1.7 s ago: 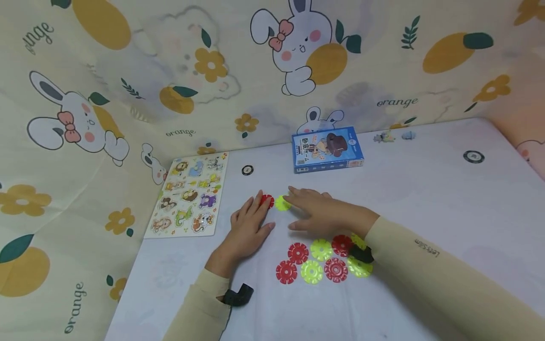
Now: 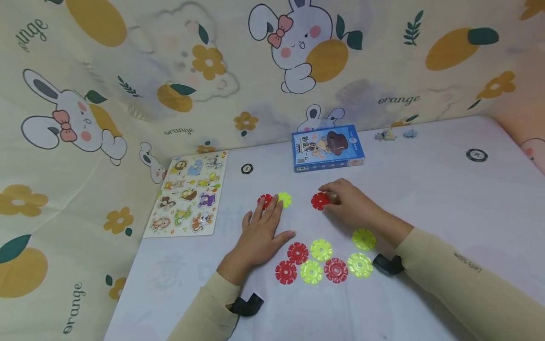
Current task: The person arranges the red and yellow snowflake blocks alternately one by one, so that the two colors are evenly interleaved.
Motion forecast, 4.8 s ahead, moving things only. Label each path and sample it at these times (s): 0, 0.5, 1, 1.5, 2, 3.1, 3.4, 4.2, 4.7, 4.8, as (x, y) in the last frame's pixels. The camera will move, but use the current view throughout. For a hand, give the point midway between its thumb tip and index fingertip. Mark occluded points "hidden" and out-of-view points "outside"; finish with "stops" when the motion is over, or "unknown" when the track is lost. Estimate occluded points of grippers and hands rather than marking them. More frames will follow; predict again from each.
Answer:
red snowflake disc: (320, 201) (309, 198) (299, 198) stops
yellow snowflake disc: (364, 239) (364, 239) (364, 239) (364, 239) (364, 239) (330, 196) (327, 197) (322, 198) stops
right hand: (326, 202) (314, 216) (304, 218) (305, 202) (365, 209) (342, 193) (331, 212) unknown

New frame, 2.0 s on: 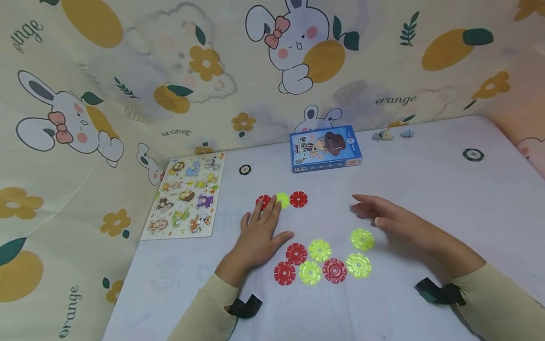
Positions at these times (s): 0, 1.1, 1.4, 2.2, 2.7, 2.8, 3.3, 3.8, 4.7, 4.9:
yellow snowflake disc: (362, 240) (328, 197) (324, 197) (320, 198) stops
red snowflake disc: (335, 271) (335, 271) (335, 271) (335, 271) (335, 271) (335, 271) (333, 271) (348, 217) (341, 196) (337, 197)
right hand: (363, 209) (340, 193) (329, 213) unknown

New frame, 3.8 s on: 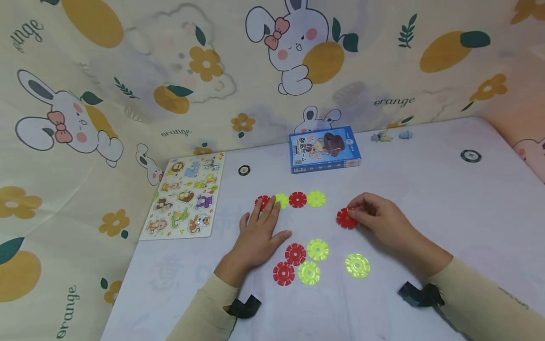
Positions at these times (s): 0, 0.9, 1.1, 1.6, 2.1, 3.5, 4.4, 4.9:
red snowflake disc: (347, 218) (340, 197) (336, 198) stops
yellow snowflake disc: (358, 265) (358, 265) (358, 265) (358, 265) (358, 265) (354, 196) stops
right hand: (353, 212) (343, 214) (339, 216) (340, 210) (357, 247) (353, 209) (305, 245) (299, 257)

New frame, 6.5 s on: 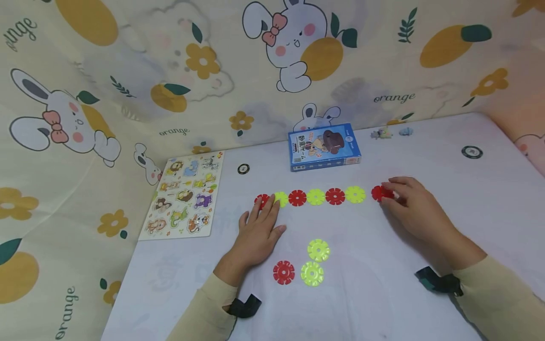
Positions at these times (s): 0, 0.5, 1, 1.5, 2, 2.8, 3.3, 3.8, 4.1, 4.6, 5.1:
yellow snowflake disc: (318, 250) (318, 250) (318, 250) (319, 250) (343, 226) (401, 186) (396, 189) stops
red snowflake disc: (284, 272) (284, 272) (284, 272) (284, 272) (284, 272) (284, 272) (284, 272) (284, 272) (284, 272) (284, 277) (327, 235)
right hand: (385, 194) (376, 203) (357, 207) (324, 251) (350, 221) (402, 194) (396, 199) (381, 193) (324, 240) (287, 279) (332, 230)

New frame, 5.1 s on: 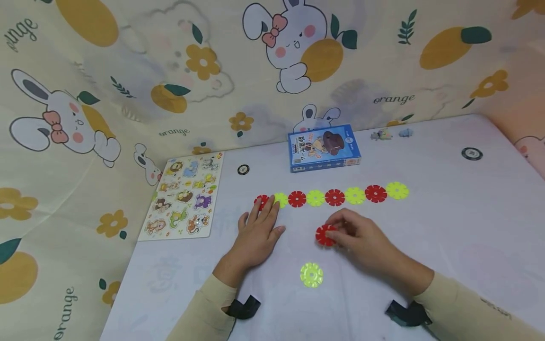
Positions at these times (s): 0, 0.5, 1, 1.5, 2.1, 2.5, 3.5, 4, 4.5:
red snowflake disc: (326, 236) (418, 191) (423, 186) stops
yellow snowflake disc: (312, 275) (312, 275) (312, 275) (312, 275) (312, 275) (312, 275) (409, 190) (426, 186) (442, 182)
right hand: (331, 231) (428, 185) (427, 190) (415, 196) (391, 198) (324, 260) (418, 184) unknown

